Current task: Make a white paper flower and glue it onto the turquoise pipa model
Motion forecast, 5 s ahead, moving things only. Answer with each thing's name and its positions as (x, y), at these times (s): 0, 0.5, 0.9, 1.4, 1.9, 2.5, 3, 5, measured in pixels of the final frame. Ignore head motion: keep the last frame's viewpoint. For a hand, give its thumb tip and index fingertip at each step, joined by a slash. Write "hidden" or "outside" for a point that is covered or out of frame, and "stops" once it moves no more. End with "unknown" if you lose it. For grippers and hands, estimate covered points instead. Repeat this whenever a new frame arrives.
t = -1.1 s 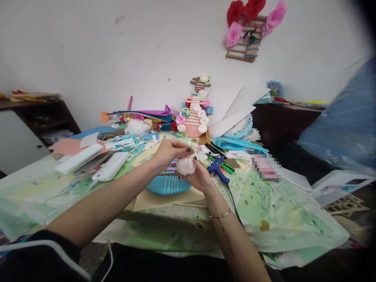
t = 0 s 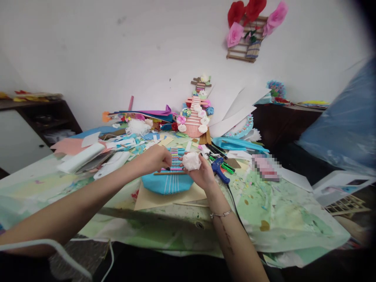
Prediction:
white paper flower: (192, 161) (198, 158) (199, 156) (195, 157) (197, 154) (200, 157) (204, 157) (197, 147)
left hand: (168, 166)/(170, 170) (140, 210)/(145, 218) unknown
right hand: (198, 154)/(188, 154) (205, 152)/(195, 150) (210, 151)/(199, 148) (202, 153)/(198, 145) (198, 157)/(198, 148) (208, 154)/(204, 148) (212, 151)/(205, 146) (206, 146)/(197, 136)

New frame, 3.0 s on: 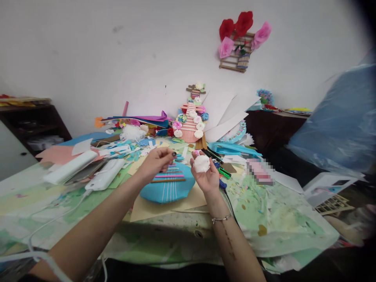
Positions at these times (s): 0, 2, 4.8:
white paper flower: (201, 164) (195, 154) (201, 157)
left hand: (178, 154)/(174, 158) (103, 198)/(104, 196) unknown
right hand: (209, 158)/(202, 152) (204, 153)/(195, 143) (216, 150)/(204, 146)

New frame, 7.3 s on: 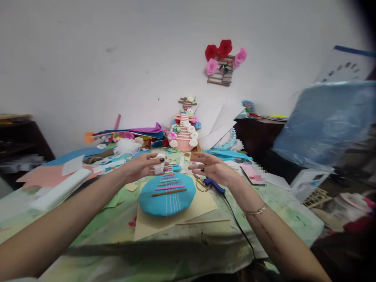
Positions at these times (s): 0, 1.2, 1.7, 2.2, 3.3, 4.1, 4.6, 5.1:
white paper flower: (159, 164) (160, 160) (158, 160) (159, 161) (156, 175) stops
blue hot glue gun: (211, 183) (211, 183) (211, 183) (211, 183) (209, 162) (190, 161) (192, 164) (190, 165)
left hand: (165, 159)/(168, 158) (160, 156)/(165, 156) (157, 154)/(163, 157) (158, 156)/(163, 157) (158, 178)/(160, 169) (160, 172)/(163, 169) (161, 176)/(165, 174) (159, 180)/(164, 173)

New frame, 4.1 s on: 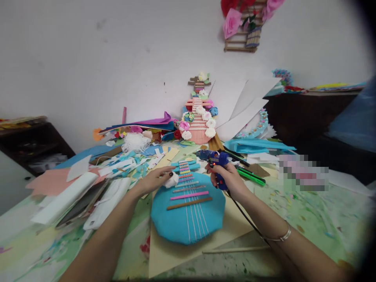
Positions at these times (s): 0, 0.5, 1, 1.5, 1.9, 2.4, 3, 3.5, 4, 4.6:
white paper flower: (172, 180) (172, 183) (171, 181) (172, 166) (180, 171) (181, 172) (179, 170) (178, 170) (179, 172) (183, 175)
blue hot glue gun: (216, 161) (218, 165) (215, 166) (210, 174) (210, 178) (211, 177) (213, 174) (210, 179) (214, 172) (211, 176)
left hand: (175, 176)/(177, 169) (176, 181)/(181, 175) (174, 186)/(179, 174) (167, 160)/(175, 159) (175, 165)/(181, 161) (176, 164)/(183, 164) (173, 163)/(181, 161) (172, 163)/(180, 159) (173, 163)/(183, 163) (179, 167)/(185, 167)
right hand: (212, 168)/(209, 170) (213, 172)/(210, 177) (212, 174)/(209, 179) (208, 184)/(209, 188) (208, 188)/(212, 191) (209, 189)/(214, 194) (211, 186)/(215, 191) (210, 191)/(216, 195) (213, 184)/(218, 191) (211, 188)/(215, 193)

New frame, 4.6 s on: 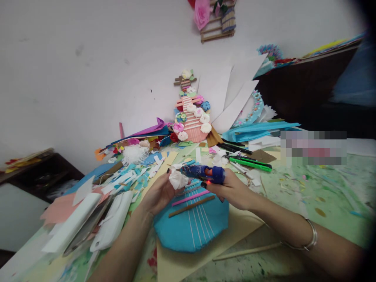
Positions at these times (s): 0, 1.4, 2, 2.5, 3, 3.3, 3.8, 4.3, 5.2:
white paper flower: (178, 178) (172, 172) (170, 181) (172, 183) (171, 185) (171, 185) (172, 187) (172, 186) (170, 180)
blue hot glue gun: (205, 174) (205, 172) (223, 153) (224, 153) (225, 153) (225, 154) (225, 154) (242, 134) (265, 168)
left hand: (173, 171)/(180, 169) (166, 167)/(172, 164) (174, 180)/(172, 175) (177, 187)/(174, 180) (174, 183)/(173, 178) (171, 181)/(172, 178) (175, 186)/(174, 180) (175, 184)/(175, 180) (174, 178)/(176, 178)
right hand: (207, 186)/(211, 191) (207, 185)/(212, 188) (218, 163)/(216, 170) (219, 164)/(217, 172) (219, 164)/(218, 172) (220, 165)/(218, 172) (221, 166)/(219, 172) (239, 149)/(239, 144) (266, 179)/(273, 171)

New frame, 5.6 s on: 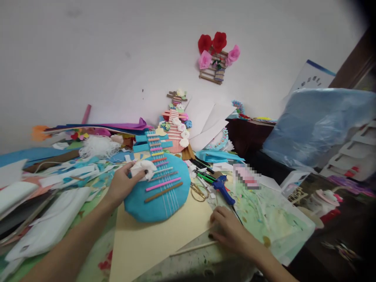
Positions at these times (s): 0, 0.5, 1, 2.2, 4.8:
white paper flower: (143, 170) (156, 184) (162, 197) (156, 189) (154, 195)
turquoise pipa model: (159, 185) (174, 163) (186, 174) (175, 169) (180, 169)
thin wooden stick: (197, 247) (199, 251) (211, 213) (206, 223) hidden
left hand: (147, 171)/(142, 163) (154, 189)/(153, 174) (161, 202)/(164, 185) (156, 190)/(154, 177) (156, 196)/(155, 181)
right hand: (217, 229)/(212, 224) (209, 245)/(213, 250) (220, 223)/(218, 224) (205, 226)/(201, 222) unknown

